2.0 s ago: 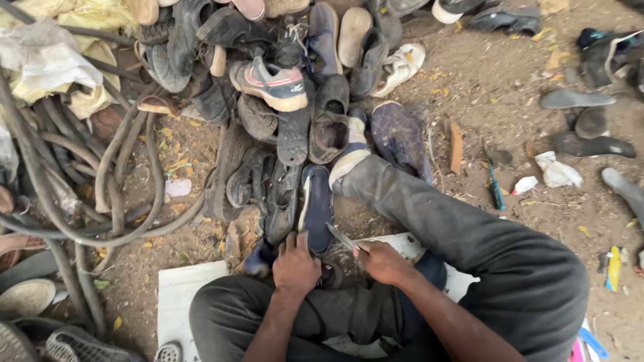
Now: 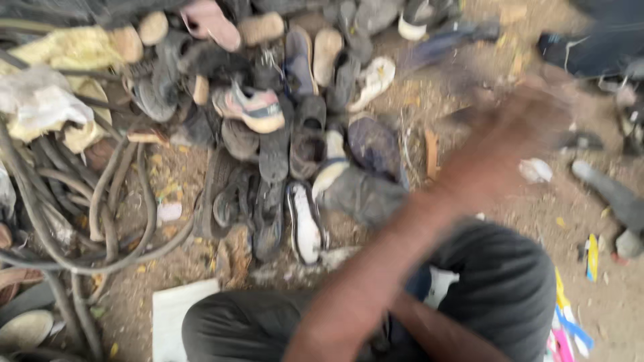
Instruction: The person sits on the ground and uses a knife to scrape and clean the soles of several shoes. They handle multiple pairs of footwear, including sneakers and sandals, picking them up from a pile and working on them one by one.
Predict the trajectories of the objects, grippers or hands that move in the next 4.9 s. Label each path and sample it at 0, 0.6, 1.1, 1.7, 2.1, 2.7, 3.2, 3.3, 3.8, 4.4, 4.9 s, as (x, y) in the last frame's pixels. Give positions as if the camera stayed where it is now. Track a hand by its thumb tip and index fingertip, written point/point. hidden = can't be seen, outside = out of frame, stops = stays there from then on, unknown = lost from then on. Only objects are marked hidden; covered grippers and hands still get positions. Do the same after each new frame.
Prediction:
knife with steel blade: hidden (340, 237) (331, 234) (340, 223) (357, 217) (343, 226) (347, 231) (347, 232) (320, 231) (339, 260) (322, 258)
navy blue shoe upper: (478, 80) (598, 135) stops
black leather shoe (upper): (268, 219) (268, 219) (268, 219) (289, 223) (310, 229) (307, 229) (308, 221) (311, 226) stops
left hand: (525, 177)/(542, 133) (308, 236)/(298, 241) (249, 250)/(233, 241) (307, 244)/(295, 245) (308, 234)/(300, 215) (304, 242)/(283, 210) (314, 235)/(302, 230) (317, 242)/(307, 231) (316, 244)/(313, 241) (317, 244)/(309, 242) (310, 241)/(305, 240)
right hand: (345, 269)/(348, 264) (348, 250)/(344, 242) (338, 252)/(341, 246) (347, 243)/(350, 233) (361, 241)/(364, 229) (350, 248)/(353, 235) (353, 248)/(358, 239) (355, 249)/(362, 242) (337, 251)/(338, 238) (342, 267)/(344, 262) (326, 271)/(328, 271)

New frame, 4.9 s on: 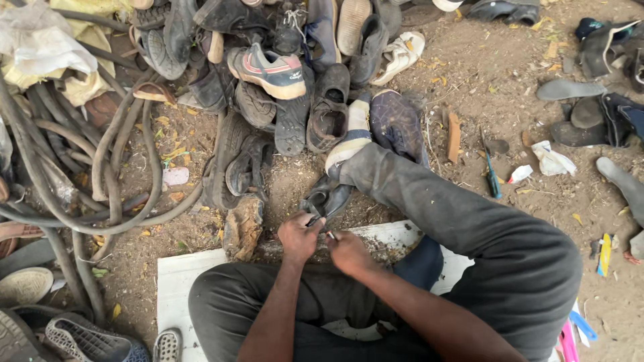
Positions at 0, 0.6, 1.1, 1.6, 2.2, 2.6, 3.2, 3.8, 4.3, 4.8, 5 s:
knife with steel blade: (330, 235) (355, 265) (357, 268) (362, 261) (352, 257) (359, 254) (337, 212) (330, 251) (336, 252) (350, 253) (358, 263)
black leather shoe (upper): (324, 203) (342, 207) (357, 220) (365, 217) (367, 216) (367, 214) (315, 211) (314, 210) (314, 209) (324, 218) (327, 218)
left hand: (322, 218)/(315, 217) (351, 221)/(350, 220) (351, 217)/(354, 217) (362, 247)/(364, 230) (378, 223)/(371, 212) (348, 226)/(356, 221) (327, 193)/(323, 197) (302, 199)/(302, 197) (322, 237)/(304, 223) (338, 226)/(334, 224) (339, 226)/(338, 226)
right hand: (334, 249)/(336, 249) (352, 273)/(352, 270) (355, 281)/(353, 274) (352, 262)/(351, 273) (345, 252)/(343, 259) (353, 255)/(350, 261) (333, 223)/(338, 221) (331, 266)/(334, 263) (337, 262)/(341, 257) (350, 263)/(351, 259) (359, 274)/(363, 274)

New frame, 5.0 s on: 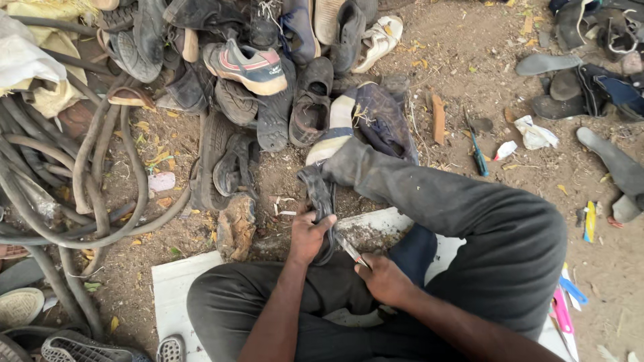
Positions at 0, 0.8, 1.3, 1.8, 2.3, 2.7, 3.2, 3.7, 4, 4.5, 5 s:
knife with steel blade: (353, 253) (355, 271) (346, 276) (349, 232) (337, 255) (363, 281) (361, 238) (349, 225) (335, 212) (361, 208) (363, 201)
black leather shoe (upper): (319, 211) (328, 211) (333, 214) (295, 220) (297, 236) (292, 297) (319, 210) (314, 203) (306, 188) (219, 181) hidden
left hand: (332, 219)/(331, 218) (330, 217)/(331, 213) (316, 215)/(327, 206) (316, 231)/(307, 226) (308, 251)/(300, 245) (314, 317)/(304, 311) (314, 214)/(292, 206) (334, 235)/(309, 217) (321, 214)/(298, 193) (237, 183)/(221, 188) (316, 200)/(288, 203)
right hand: (355, 263)/(360, 264) (352, 291)/(352, 284) (341, 286)/(348, 275) (356, 254)/(355, 237) (346, 264)/(341, 252) (380, 289)/(366, 274) (370, 250)/(367, 242) (361, 242)/(358, 226) (348, 225)/(344, 211) (368, 226)/(368, 215) (370, 223)/(368, 212)

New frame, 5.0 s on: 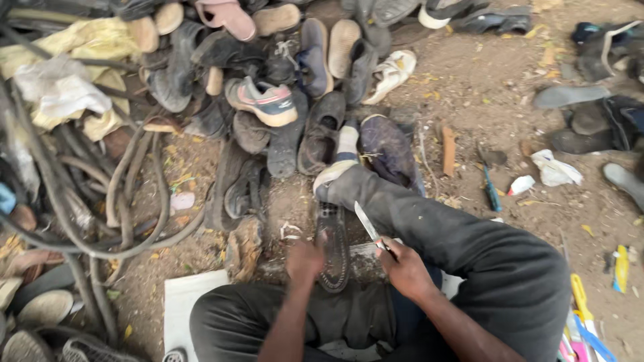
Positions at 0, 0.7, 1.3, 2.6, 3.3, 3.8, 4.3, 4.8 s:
knife with steel blade: (371, 229) (349, 232) (357, 236) (364, 249) (363, 248) (360, 257) (359, 247) (360, 246)
worn tan shoe: (243, 248) (243, 248) (286, 222) (320, 242) (317, 234) (317, 239) stops
left hand: (325, 225)/(299, 226) (251, 250)/(213, 244) (304, 240)/(275, 215) (327, 233)/(317, 219) (336, 231)/(329, 228) (332, 231)/(326, 232) stops
right hand: (377, 252)/(377, 241) (360, 255)/(360, 245) (366, 259)/(368, 246) (378, 264)/(376, 252) (372, 265)/(372, 249) (369, 271)/(368, 264) (370, 261)/(368, 252) (368, 260)/(366, 251)

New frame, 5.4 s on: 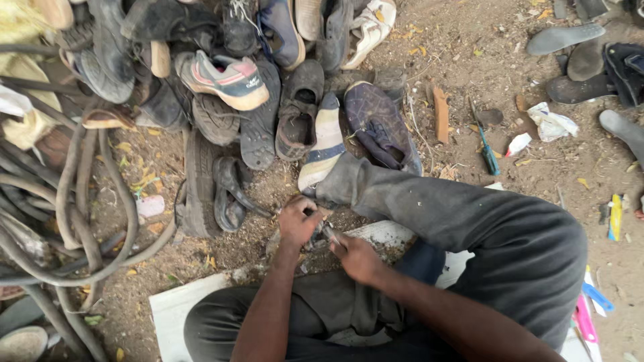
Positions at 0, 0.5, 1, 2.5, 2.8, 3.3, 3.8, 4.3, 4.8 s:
knife with steel blade: (332, 236) (333, 232) (328, 225) (323, 248) (331, 270) (337, 269) (328, 276) (353, 257) (353, 279)
worn tan shoe: (308, 227) (306, 224) (304, 230) (305, 227) (305, 225) (307, 221) (308, 227) (324, 225) (328, 227)
left hand: (319, 211)/(314, 208) (328, 217)/(298, 204) (318, 195)/(298, 213) (297, 198)/(290, 208) (292, 195)/(288, 205) (314, 228)/(299, 219) (298, 236)/(299, 232) (316, 233)/(313, 231) (319, 228)/(317, 219)
right hand: (337, 248)/(336, 240) (333, 238)/(332, 224) (329, 230)/(329, 225) (330, 270)/(331, 265) (332, 288)/(330, 274) (332, 278)/(334, 268) (328, 299)/(330, 285) (353, 273)/(356, 260) (353, 293)/(356, 273)

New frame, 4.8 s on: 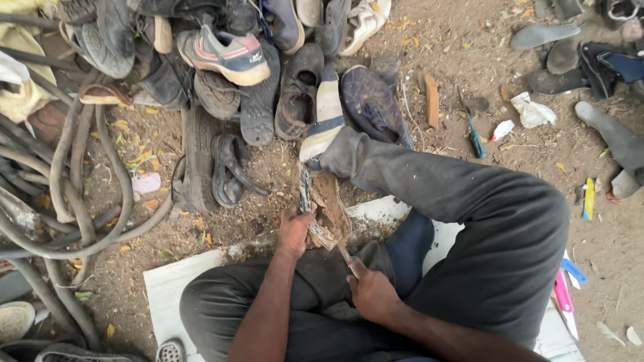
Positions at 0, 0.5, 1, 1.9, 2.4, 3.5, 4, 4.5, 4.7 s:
knife with steel blade: (347, 259) (350, 246) (368, 249) (374, 219) (382, 217) (345, 225) (342, 219) (335, 228) (332, 223)
worn tan shoe: (323, 209) (328, 208) (320, 201) (318, 186) (321, 185) (316, 191) stops
left hand: (315, 210)/(312, 202) (316, 211)/(314, 199) (312, 246)/(334, 223) (331, 200)/(335, 178) (349, 207)/(353, 190) (336, 200)/(340, 186) (337, 190)/(333, 183) stops
right hand: (347, 273)/(350, 255) (341, 263)/(348, 250) (373, 273)/(375, 275) (377, 236)/(377, 230) (384, 233)/(385, 236) (342, 235)/(343, 237) (339, 230)/(340, 231) (334, 233)/(333, 239) (327, 230)/(323, 233)

